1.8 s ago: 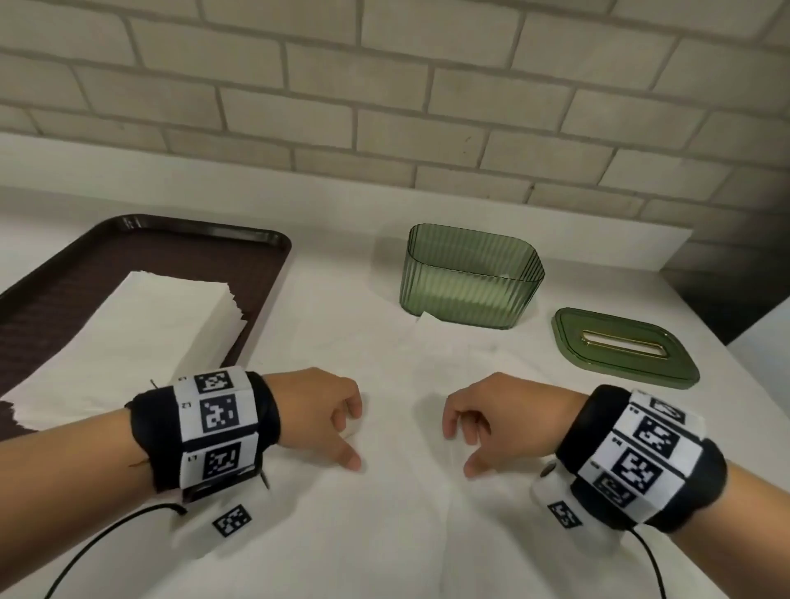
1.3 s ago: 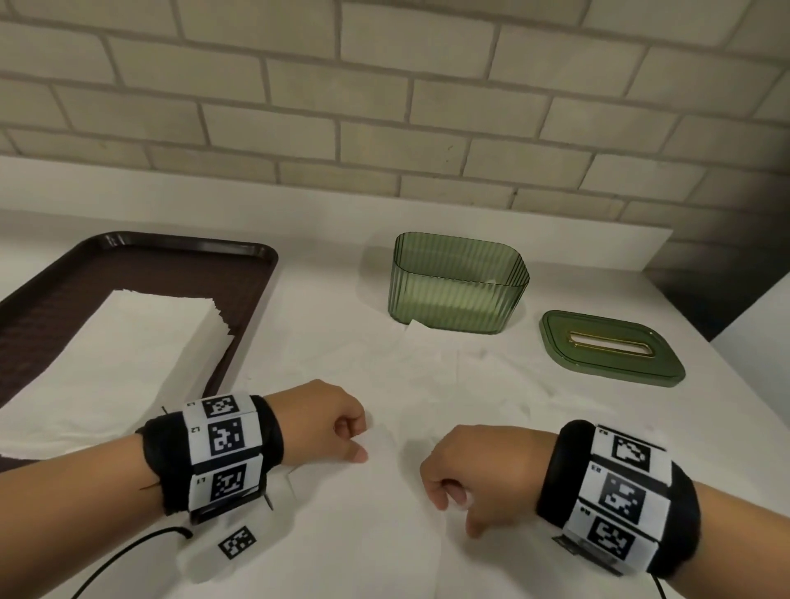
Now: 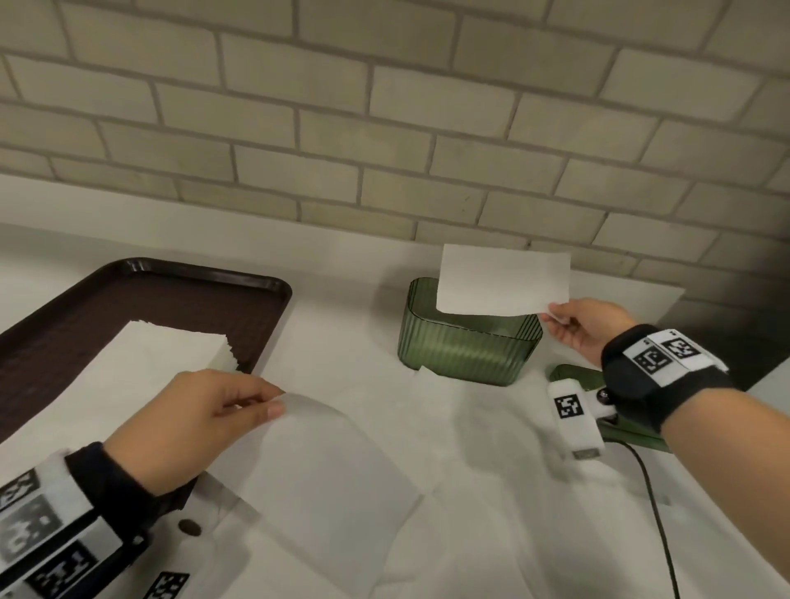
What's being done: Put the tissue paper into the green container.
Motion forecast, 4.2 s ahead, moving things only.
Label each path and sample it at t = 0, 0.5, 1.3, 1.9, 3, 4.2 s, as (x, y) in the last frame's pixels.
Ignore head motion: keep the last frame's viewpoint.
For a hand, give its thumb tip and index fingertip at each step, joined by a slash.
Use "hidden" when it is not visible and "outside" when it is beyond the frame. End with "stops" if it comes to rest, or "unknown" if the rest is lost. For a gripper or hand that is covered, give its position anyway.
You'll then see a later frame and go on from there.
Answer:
white tissue sheet: (504, 280) (468, 312) hidden hidden hidden hidden
white tissue sheet: (321, 488) (306, 406) (447, 275) (472, 309) (467, 325) (467, 325)
white tissue sheet: hidden hidden hidden hidden (384, 477) (397, 297)
left hand: (285, 404)/(299, 412) (247, 355)/(268, 342) (390, 255)/(388, 257) (382, 420)/(371, 407) (356, 475)/(368, 407) (375, 275)/(361, 274)
right hand: (550, 309)/(552, 303) (502, 328)/(503, 327) (479, 278)/(480, 274) (499, 323)/(503, 313) (461, 449)/(442, 418) (469, 446)/(473, 440)

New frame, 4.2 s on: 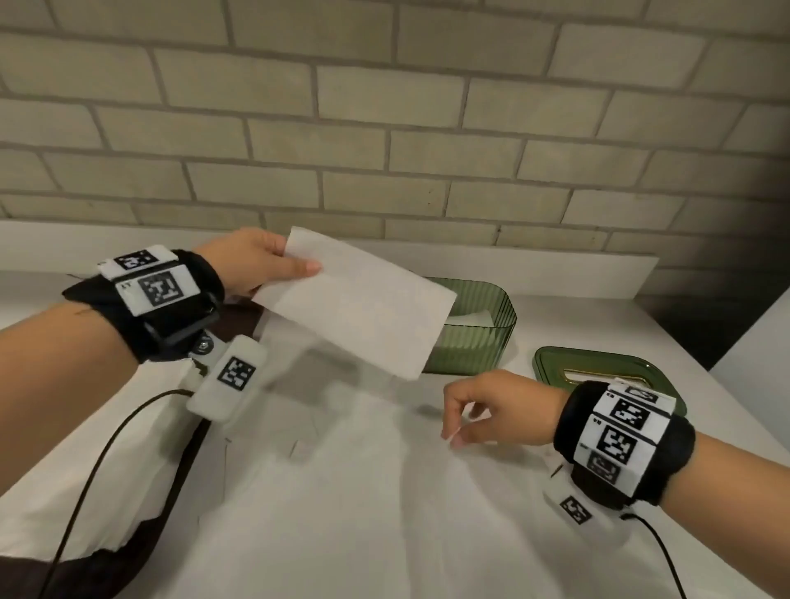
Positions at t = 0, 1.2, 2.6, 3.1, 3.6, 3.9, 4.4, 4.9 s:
white tissue sheet: (358, 300) (447, 314) hidden hidden hidden hidden hidden hidden
white tissue sheet: (457, 494) (576, 326) (452, 320) (446, 322) stops
white tissue sheet: hidden hidden hidden hidden hidden hidden (462, 458) (463, 434)
left hand: (332, 280)/(321, 280) (424, 298)/(401, 297) (429, 318)/(426, 310) unknown
right hand: (448, 442)/(451, 436) (623, 311)/(607, 303) (482, 308)/(475, 275) unknown

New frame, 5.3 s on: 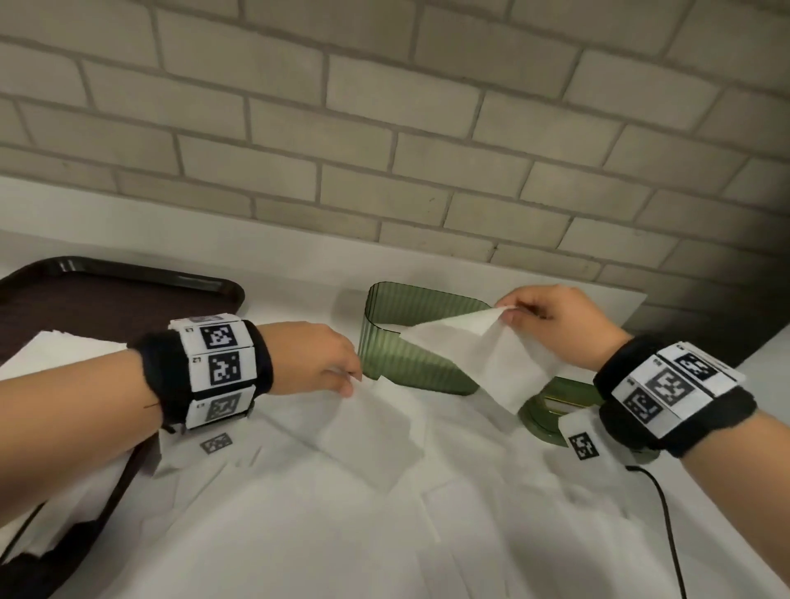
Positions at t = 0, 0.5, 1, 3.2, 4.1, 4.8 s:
white tissue sheet: (488, 352) (439, 308) (421, 326) hidden hidden hidden
white tissue sheet: (358, 426) (300, 352) (327, 298) (428, 337) (421, 334) hidden
white tissue sheet: hidden hidden hidden hidden (445, 491) (465, 344)
white tissue sheet: hidden hidden hidden hidden (365, 487) (364, 441)
left hand: (361, 382)/(365, 378) (285, 310)/(288, 326) (304, 254)/(305, 273) (407, 316)/(401, 321) (371, 489)/(368, 441) (364, 399)/(361, 390)
right hand: (503, 312)/(493, 319) (458, 271)/(453, 271) (436, 326)/(430, 306) (450, 345)/(462, 346) (454, 525)/(440, 491) (514, 305)/(503, 305)

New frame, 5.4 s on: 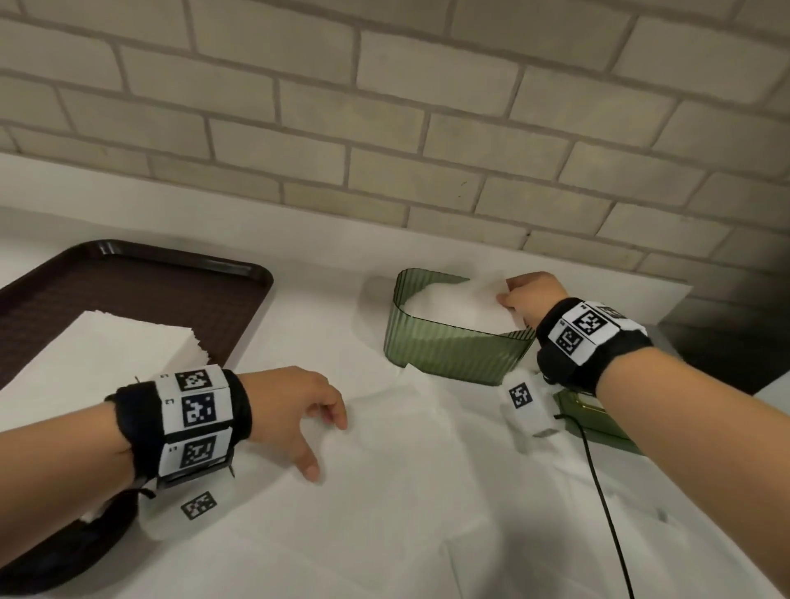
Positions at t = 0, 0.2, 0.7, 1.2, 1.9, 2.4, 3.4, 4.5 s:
white tissue sheet: (370, 475) (370, 475) (351, 469) (390, 367) (468, 301) (457, 317) (469, 324) hidden
white tissue sheet: hidden hidden hidden hidden (356, 485) (356, 485) (377, 395) (461, 312)
left hand: (328, 475)/(354, 424) (326, 499)/(352, 436) (355, 445)/(352, 432) (396, 334)/(391, 337) (329, 473)/(353, 424) (327, 477)/(337, 441) (359, 370)/(338, 362) (361, 408)/(341, 403)
right hand: (500, 294)/(504, 285) (496, 309)/(503, 290) (511, 307)/(507, 283) (445, 357)/(438, 328) (513, 308)/(521, 295) (500, 320)/(508, 283) (428, 391)/(423, 373) (494, 325)/(515, 306)

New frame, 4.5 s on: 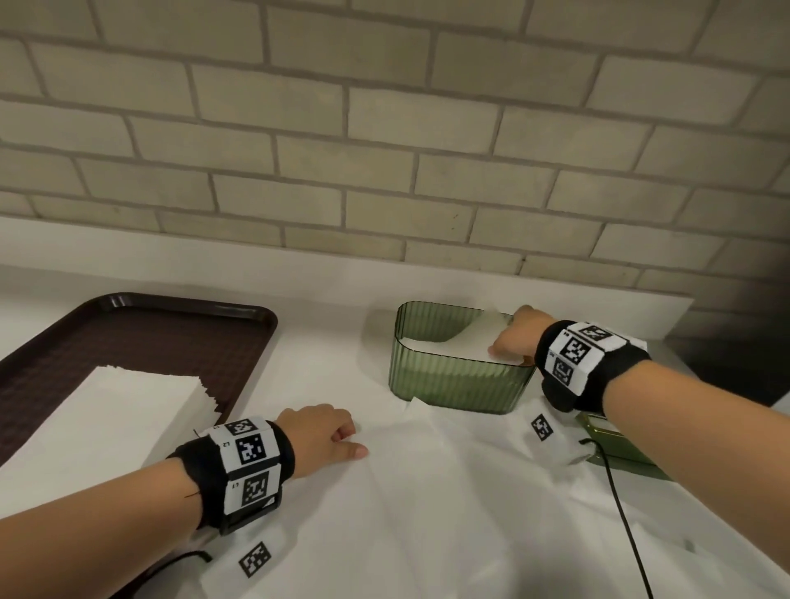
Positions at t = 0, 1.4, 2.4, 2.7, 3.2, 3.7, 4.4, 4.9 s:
white tissue sheet: (463, 342) (443, 375) hidden hidden hidden hidden hidden hidden
white tissue sheet: (352, 506) (371, 496) (481, 315) (461, 337) (458, 349) (429, 351) (449, 356) (449, 356)
white tissue sheet: hidden hidden hidden hidden hidden hidden (393, 556) (409, 526)
left hand: (368, 446)/(349, 442) (337, 427)/(329, 417) (318, 527)/(306, 512) (317, 514)/(304, 500) (319, 523)/(308, 508) (330, 539)/(320, 511) (364, 568)/(363, 502) (408, 474)/(391, 463)
right hand: (497, 352)/(517, 332) (407, 581)/(390, 503) (524, 312)/(535, 307) (501, 333)/(508, 326) (489, 349)/(510, 351) (450, 357)/(450, 359) (480, 346)/(482, 359) (477, 445)/(478, 431)

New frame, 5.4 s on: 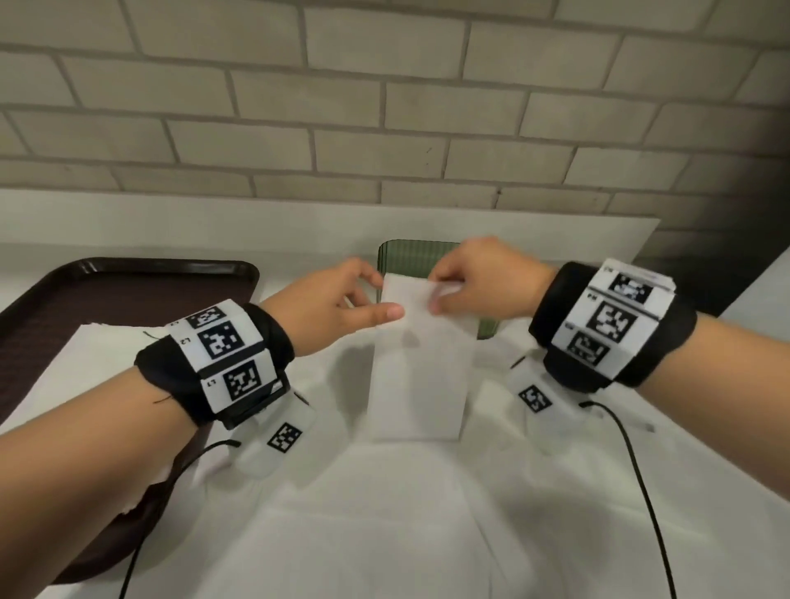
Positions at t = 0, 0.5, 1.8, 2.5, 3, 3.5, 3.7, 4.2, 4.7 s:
white tissue sheet: (422, 358) (452, 245) hidden hidden hidden hidden hidden hidden hidden
white tissue sheet: hidden (378, 467) (411, 270) (442, 271) (458, 289) (449, 288) (450, 297) (450, 284) (450, 284)
left hand: (406, 308)/(388, 286) (363, 449)/(361, 412) (361, 243)/(354, 239) (417, 230)/(419, 233) (433, 291)/(436, 279) (386, 301)/(381, 294) (405, 296)/(415, 284) (434, 267)/(434, 262) (416, 402)/(408, 357)
right hand: (430, 301)/(431, 302) (504, 242)/(498, 231) (446, 256)/(444, 230) (464, 270)/(467, 248) (476, 302)/(464, 284) (482, 277)/(494, 284) (483, 311)/(486, 308) (490, 254)/(469, 250) (488, 400)/(486, 356)

